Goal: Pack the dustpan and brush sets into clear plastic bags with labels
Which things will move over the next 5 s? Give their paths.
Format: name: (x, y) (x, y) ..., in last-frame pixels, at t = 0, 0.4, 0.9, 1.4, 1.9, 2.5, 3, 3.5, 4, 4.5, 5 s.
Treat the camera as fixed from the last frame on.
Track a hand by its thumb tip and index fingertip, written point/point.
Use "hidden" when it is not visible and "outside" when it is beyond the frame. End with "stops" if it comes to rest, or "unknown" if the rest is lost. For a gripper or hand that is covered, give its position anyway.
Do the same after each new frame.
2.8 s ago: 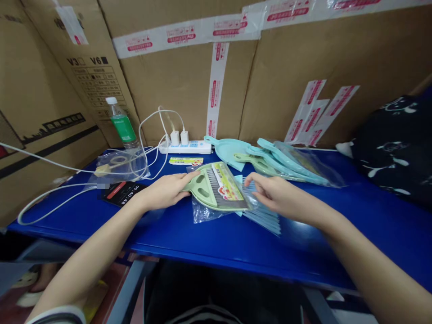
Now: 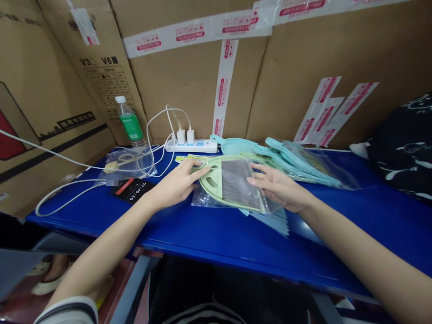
green dustpan: (228, 182) (243, 164) (231, 177) (235, 180) (240, 174) (225, 144) (242, 149) (245, 150) (240, 146) stops
green brush with grey bristles: (223, 181) (240, 164) (226, 177) (228, 180) (233, 185) (251, 182) (247, 186) (250, 196) stops
clear plastic bag: (223, 189) (187, 165) (132, 162) stops
blue dustpan: (300, 160) (300, 160) (300, 160) (300, 160) (300, 160) (300, 160) (300, 160) (296, 154) (294, 157) (260, 155) (227, 178)
blue brush: (298, 157) (298, 157) (298, 157) (298, 157) (298, 157) (298, 157) (298, 157) (294, 151) (293, 154) (258, 153) (224, 177)
clear plastic bag: (320, 165) (320, 165) (320, 165) (320, 165) (320, 165) (320, 165) (320, 165) (317, 158) (314, 152) (272, 154) (230, 190)
yellow label card: (317, 162) (317, 162) (317, 162) (317, 162) (317, 162) (317, 162) (317, 162) (306, 160) (294, 158) (281, 155) (244, 178)
left hand: (199, 182)/(213, 171) (151, 164)/(171, 155) (140, 176)/(141, 167) (202, 184)/(199, 178) (210, 193)/(205, 185) (201, 141)/(200, 138) (217, 140)/(222, 139) (218, 145)/(229, 138) (273, 151)/(280, 144) (224, 152)/(241, 141) (194, 177)/(203, 164)
right hand: (243, 178)/(237, 164) (261, 163)/(254, 147) (250, 172)/(245, 155) (262, 167)/(251, 156) (227, 211)/(236, 210) (244, 187)/(253, 193) (235, 199)/(244, 204) (290, 158)/(288, 157) (300, 161)/(295, 168) (285, 160)/(280, 155) (249, 178)/(252, 183)

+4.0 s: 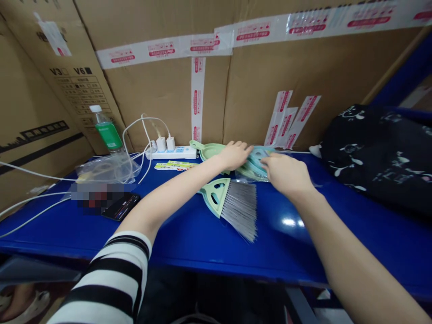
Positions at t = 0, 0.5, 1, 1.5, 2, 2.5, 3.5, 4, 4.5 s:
blue dustpan: (261, 161) (232, 160) (200, 183) (198, 188) (198, 188) (204, 201) (200, 192) (202, 188) (213, 174)
blue brush: (261, 158) (230, 159) (198, 183) (197, 187) (197, 187) (203, 199) (200, 191) (201, 188) (212, 173)
clear plastic bag: (273, 157) (238, 160) (200, 195) (198, 199) (197, 198) (205, 209) (200, 201) (202, 197) (162, 186)
yellow label card: (256, 161) (245, 160) (215, 183) (215, 188) (217, 188) (250, 176) (178, 165) stops
left hand: (243, 156)/(249, 150) (196, 159)/(212, 148) (168, 185)/(178, 171) (168, 188)/(178, 174) (168, 188)/(178, 174) (168, 196)/(185, 183) (163, 190)/(181, 183) (170, 190)/(181, 181) (149, 186)/(169, 182)
right hand: (263, 164)/(261, 171) (250, 164)/(247, 160) (219, 183)/(223, 187) (216, 187)/(223, 193) (219, 181)/(218, 186) (237, 170)/(229, 158) (218, 172)/(219, 169) (214, 182)/(211, 166) (224, 170)/(222, 155)

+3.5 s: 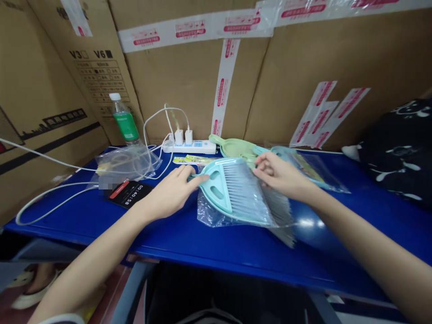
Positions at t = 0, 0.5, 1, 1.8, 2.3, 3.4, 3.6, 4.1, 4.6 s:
blue dustpan: (231, 190) (234, 186) (245, 171) (236, 177) (238, 180) (221, 141) stops
blue brush: (227, 188) (228, 185) (239, 169) (230, 177) (231, 180) (255, 181) (253, 187) (261, 195) (261, 195)
clear plastic bag: (236, 200) (243, 197) (210, 183) (131, 161) stops
clear plastic bag: (317, 171) (317, 171) (317, 171) (317, 171) (317, 171) (317, 171) (317, 171) (332, 170) (336, 169)
left hand: (189, 185)/(208, 178) (199, 185)/(210, 176) (183, 181)/(202, 177) (129, 168)/(134, 160) (208, 183)/(210, 168) (203, 142)/(202, 134) (208, 136)/(207, 134) (201, 131)/(205, 132) (203, 131)/(208, 133)
right hand: (249, 169)/(249, 166) (249, 179)/(239, 162) (262, 167)/(253, 150) (253, 173)/(248, 154) (258, 173)/(249, 155) (246, 188)/(257, 191) (244, 197)/(255, 201) (271, 168)/(269, 162) (286, 166)/(280, 169)

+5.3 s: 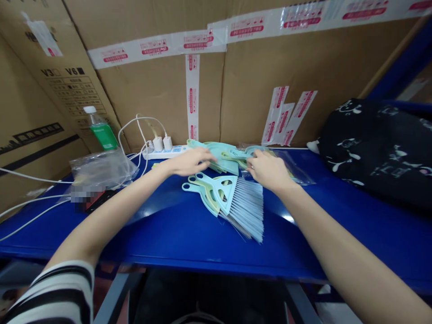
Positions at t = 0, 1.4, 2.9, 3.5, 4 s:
green brush with grey bristles: (213, 201) (209, 215) (211, 219) stops
blue brush: (231, 194) (230, 214) (216, 225) stops
blue dustpan: (255, 157) (260, 162) (232, 154) (203, 190) (201, 191)
blue brush: (254, 156) (259, 160) (229, 154) (198, 190) (196, 190)
clear plastic bag: (293, 167) (280, 166) (240, 154) (204, 199) (201, 200)
yellow label card: (272, 164) (272, 164) (244, 152) (210, 186) (207, 186)
blue brush: (209, 203) (216, 210) (203, 216) hidden hidden
left hand: (207, 165)/(216, 163) (203, 206)/(210, 194) (195, 189)/(196, 175) (178, 199)/(182, 185) (176, 200)/(182, 187)
right hand: (247, 167)/(247, 171) (211, 192)/(208, 180) (229, 176)/(226, 180) (222, 175)/(230, 185) (220, 175)/(216, 179)

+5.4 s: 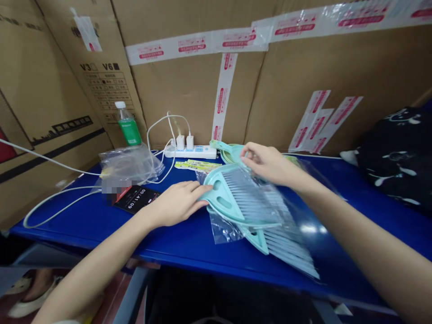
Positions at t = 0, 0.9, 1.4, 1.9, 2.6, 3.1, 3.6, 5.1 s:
blue dustpan: (238, 196) (239, 185) (246, 168) (237, 176) (236, 179) (243, 173) (222, 156) (248, 157)
blue brush: (232, 195) (230, 184) (238, 166) (229, 175) (230, 179) (236, 182) (256, 184) (267, 212)
clear plastic bag: (243, 207) (239, 195) (203, 173) (169, 169) (132, 164) stops
left hand: (211, 203)/(212, 190) (205, 196)/(209, 185) (165, 183)/(179, 179) unknown
right hand: (240, 160)/(239, 162) (244, 179)/(239, 159) (257, 164)/(254, 147) (248, 171)/(248, 150) (265, 165)/(253, 159) (230, 203)/(241, 204) (238, 193)/(249, 196) (289, 170)/(280, 167)

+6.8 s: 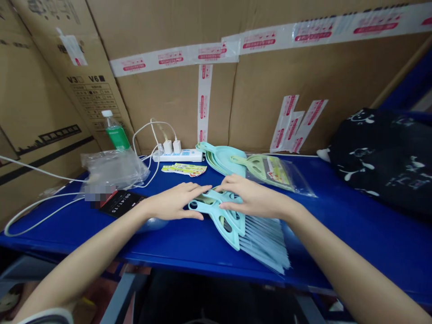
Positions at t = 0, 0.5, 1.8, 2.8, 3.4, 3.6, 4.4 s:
green brush with grey bristles: (212, 207) (214, 213) (222, 215) hidden (218, 209) stops
blue brush: (233, 230) (231, 224) (244, 222) (245, 226) (233, 218) (232, 217) (227, 216)
blue brush: (241, 216) (248, 217) (237, 203) (244, 200) (241, 204) stops
left hand: (203, 217)/(213, 186) (206, 203)/(205, 202) (204, 200)/(207, 194) (210, 199)/(213, 194) (202, 195)/(207, 194) (204, 195)/(209, 191) (239, 163)/(242, 162)
right hand: (219, 205)/(213, 194) (218, 202)/(213, 203) (211, 201)/(211, 202) (208, 204)/(210, 189) (273, 170)/(279, 177) unknown

